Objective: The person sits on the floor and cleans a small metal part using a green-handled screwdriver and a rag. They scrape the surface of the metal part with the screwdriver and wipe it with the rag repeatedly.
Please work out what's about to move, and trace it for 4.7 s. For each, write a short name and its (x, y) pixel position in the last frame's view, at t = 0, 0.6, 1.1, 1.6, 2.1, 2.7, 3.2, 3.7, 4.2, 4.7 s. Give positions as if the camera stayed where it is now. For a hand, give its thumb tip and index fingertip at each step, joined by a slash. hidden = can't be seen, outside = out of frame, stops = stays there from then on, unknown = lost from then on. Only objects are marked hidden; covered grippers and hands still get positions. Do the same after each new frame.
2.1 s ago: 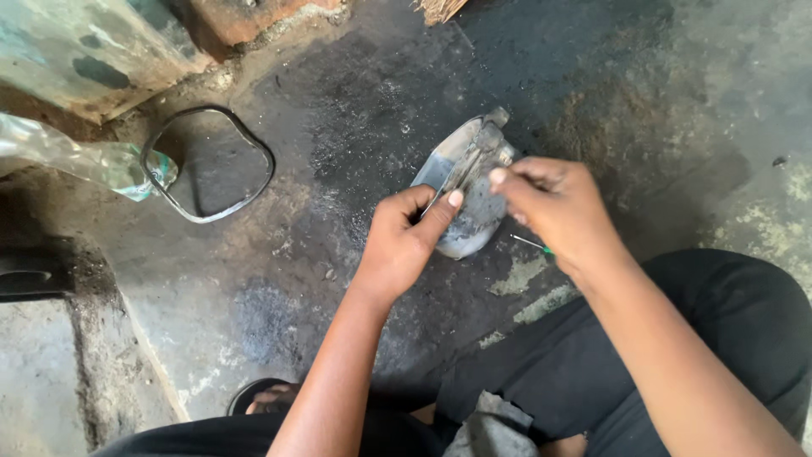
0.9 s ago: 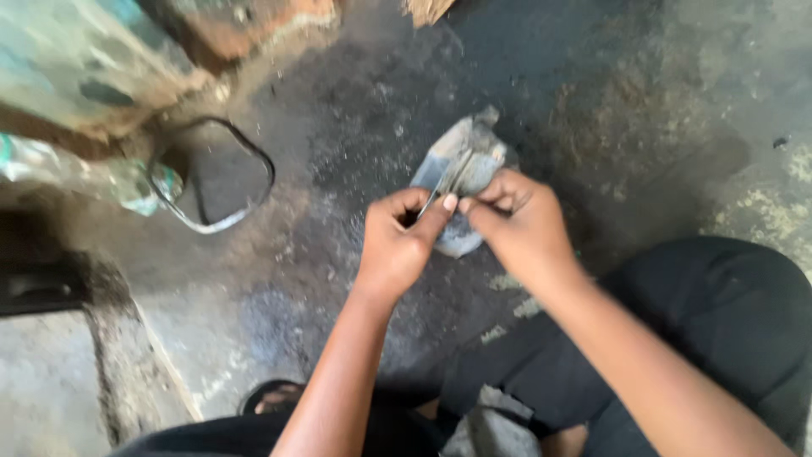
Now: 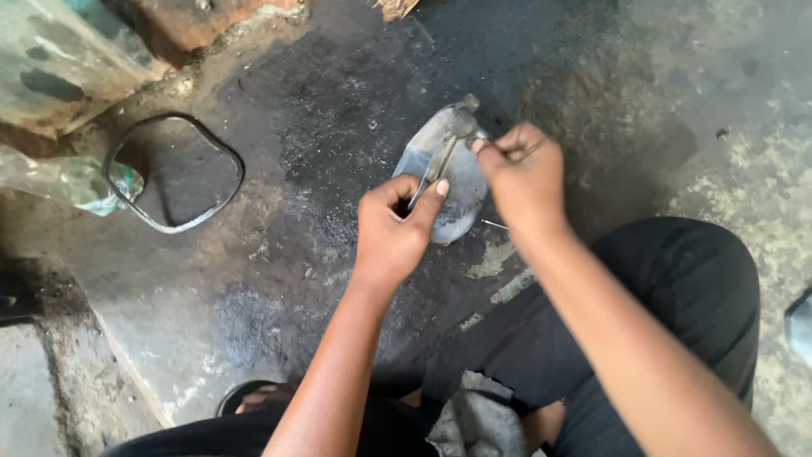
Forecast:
grey metal cover: (444, 171) (443, 170) (444, 162) (451, 159) (458, 172) (431, 220) (426, 230) stops
folded dark brown sandpaper: (514, 154) (495, 152) (480, 151) hidden hidden (554, 155) (473, 203) (443, 191) (458, 201) (458, 195)
left hand: (440, 187)/(417, 224) (441, 187)/(421, 225) (437, 177)/(418, 217) (444, 173)/(423, 207) (437, 174)/(424, 202) (433, 165)/(422, 203) (431, 168)/(410, 213) (417, 169)/(416, 189) (421, 172)/(416, 203) (422, 166)/(415, 193)
right hand: (479, 144)/(490, 158) (464, 165)/(478, 177) (462, 148)/(485, 164) (467, 183)/(487, 199) (467, 222)/(484, 228) (561, 159)/(561, 168) (462, 210)/(459, 199) (460, 223)/(446, 200) (472, 231)/(462, 205) (455, 219)/(460, 187)

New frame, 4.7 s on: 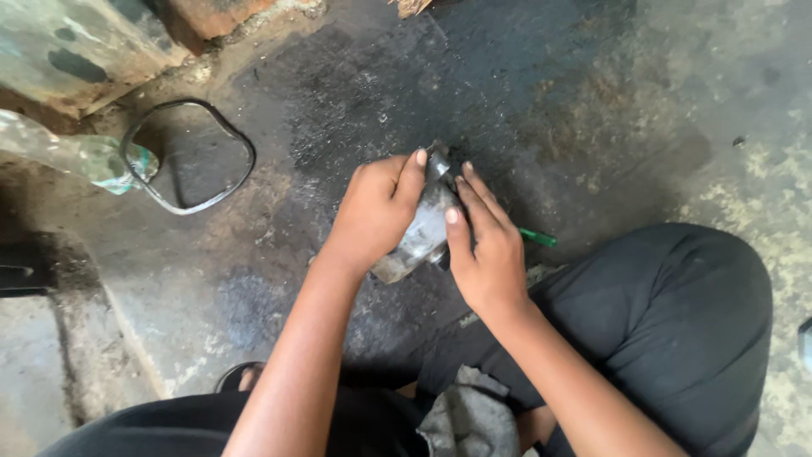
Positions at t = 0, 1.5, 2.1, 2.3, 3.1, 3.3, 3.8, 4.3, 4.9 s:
folded dark brown sandpaper: (457, 185) hidden hidden hidden hidden hidden hidden hidden (459, 237)
left hand: (422, 155)/(415, 183) (424, 158)/(416, 183) (419, 149)/(414, 177) (420, 148)/(413, 178) (409, 156)/(404, 186) (410, 153)/(404, 186) (412, 158)/(405, 185) (406, 144)/(399, 173) (416, 156)/(404, 191)
right hand: (452, 209)/(459, 178) (464, 235)/(465, 203) (469, 227)/(454, 196) (468, 222)/(454, 195) (460, 211)/(449, 189) (463, 213)/(448, 183) (468, 204)/(449, 183) (472, 208)/(452, 200) (457, 243)/(461, 223)

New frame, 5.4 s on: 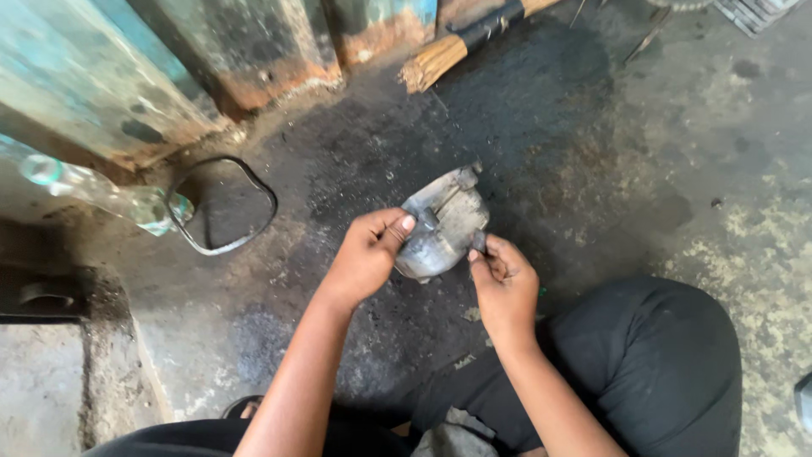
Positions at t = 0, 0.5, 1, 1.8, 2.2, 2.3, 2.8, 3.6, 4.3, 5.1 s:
grey metal cover: (440, 226) (432, 238) (426, 250) (408, 243) stops
green-handled screwdriver: (516, 284) (516, 284) (516, 284) (516, 284) (499, 276) (497, 266) (446, 248) (444, 240) (446, 244) (451, 241)
folded dark brown sandpaper: (478, 241) (461, 236) (449, 239) (460, 298) (424, 312) stops
left hand: (412, 221)/(416, 238) (420, 216)/(417, 238) (426, 225)/(428, 228) (397, 210)/(390, 237) (391, 209)/(382, 234) (393, 211)/(385, 235) (399, 208)/(381, 234) (403, 214)/(384, 237) (408, 218)/(385, 238) (411, 212)/(391, 235)
right hand: (474, 254)/(475, 238) (473, 254)/(463, 230) (462, 255)/(458, 237) (456, 313)/(454, 294) (512, 289)/(516, 261) (510, 278)/(511, 263) (454, 260)/(462, 249) (446, 245)/(450, 243) (447, 244)/(451, 245) (452, 240)/(455, 234)

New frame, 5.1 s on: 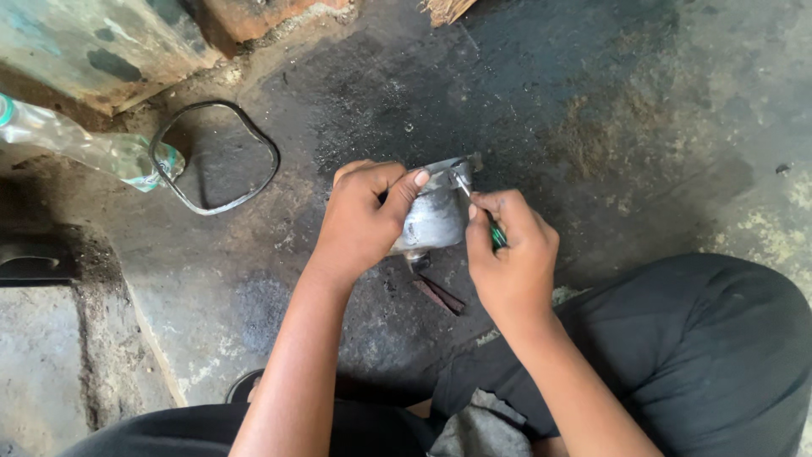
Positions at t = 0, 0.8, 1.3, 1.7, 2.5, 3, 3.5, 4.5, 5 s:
green-handled screwdriver: (488, 222) (472, 202) (461, 204) (455, 223) (494, 214) (536, 140) (521, 113) (493, 113) (509, 76)
left hand: (425, 175)/(401, 202) (431, 177)/(413, 203) (426, 176)/(410, 201) (427, 174)/(409, 202) (429, 173)/(415, 199) (433, 170)/(418, 192) (423, 162)/(409, 191) (428, 157)/(409, 188) (421, 157)/(408, 185)
right hand: (475, 210)/(480, 203) (468, 211)/(471, 213) (464, 217)/(466, 216) (466, 237)/(471, 238) (490, 218)/(489, 193) (553, 147)/(589, 107) (532, 81)/(528, 67) (491, 88)/(498, 83) (519, 56)/(525, 53)

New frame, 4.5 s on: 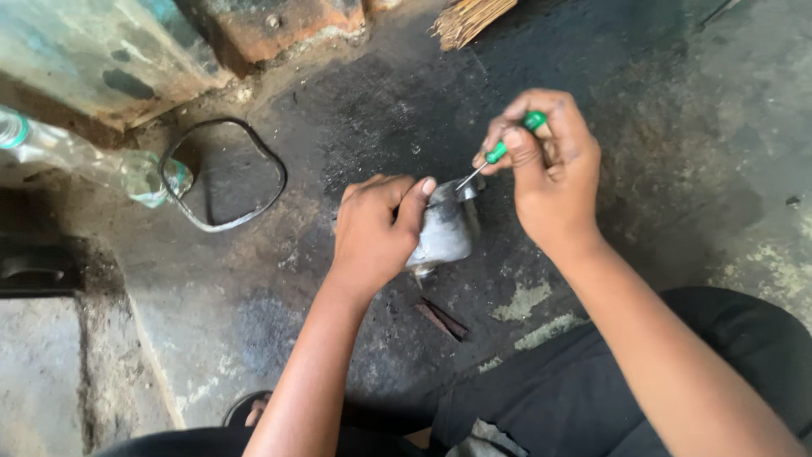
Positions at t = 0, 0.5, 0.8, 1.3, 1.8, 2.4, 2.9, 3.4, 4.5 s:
grey metal cover: (436, 228) (435, 223) (434, 228) (437, 228) (435, 226) (437, 228) (445, 223) stops
green-handled screwdriver: (499, 152) (516, 117) (504, 133) (475, 154) (520, 129) (515, 193) (494, 221) (500, 209) (485, 218)
right hand: (497, 123)/(504, 119) (526, 96)/(532, 92) (509, 103)/(514, 102) (489, 109)/(496, 109) (528, 95)/(537, 98) (497, 200)/(526, 190) (481, 221)/(480, 202) (484, 218)/(479, 215) (485, 222)/(480, 216)

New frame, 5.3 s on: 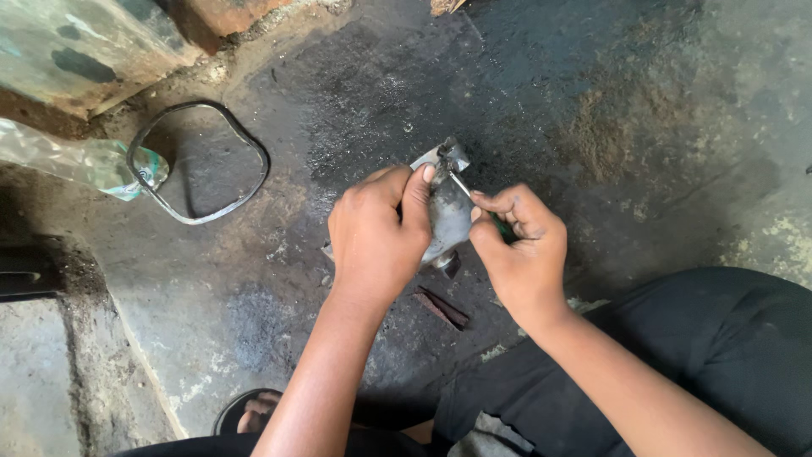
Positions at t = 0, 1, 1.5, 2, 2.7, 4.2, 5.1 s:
grey metal cover: (440, 209) (435, 218) (434, 217) (439, 215) (425, 208) stops
green-handled screwdriver: (488, 213) (512, 203) (492, 214) (492, 209) (611, 72) (468, 203) (445, 177)
left hand: (426, 169)/(413, 201) (416, 169)/(410, 198) (419, 171)/(407, 208) (426, 177)/(409, 209) (419, 192)/(405, 218) (394, 163)/(389, 198) (401, 168)/(397, 201)
right hand: (476, 214)/(482, 220) (500, 203)/(500, 205) (486, 211)/(488, 210) (485, 209)/(488, 205) (594, 73)/(595, 62) (458, 198)/(457, 190) (458, 190)/(451, 181)

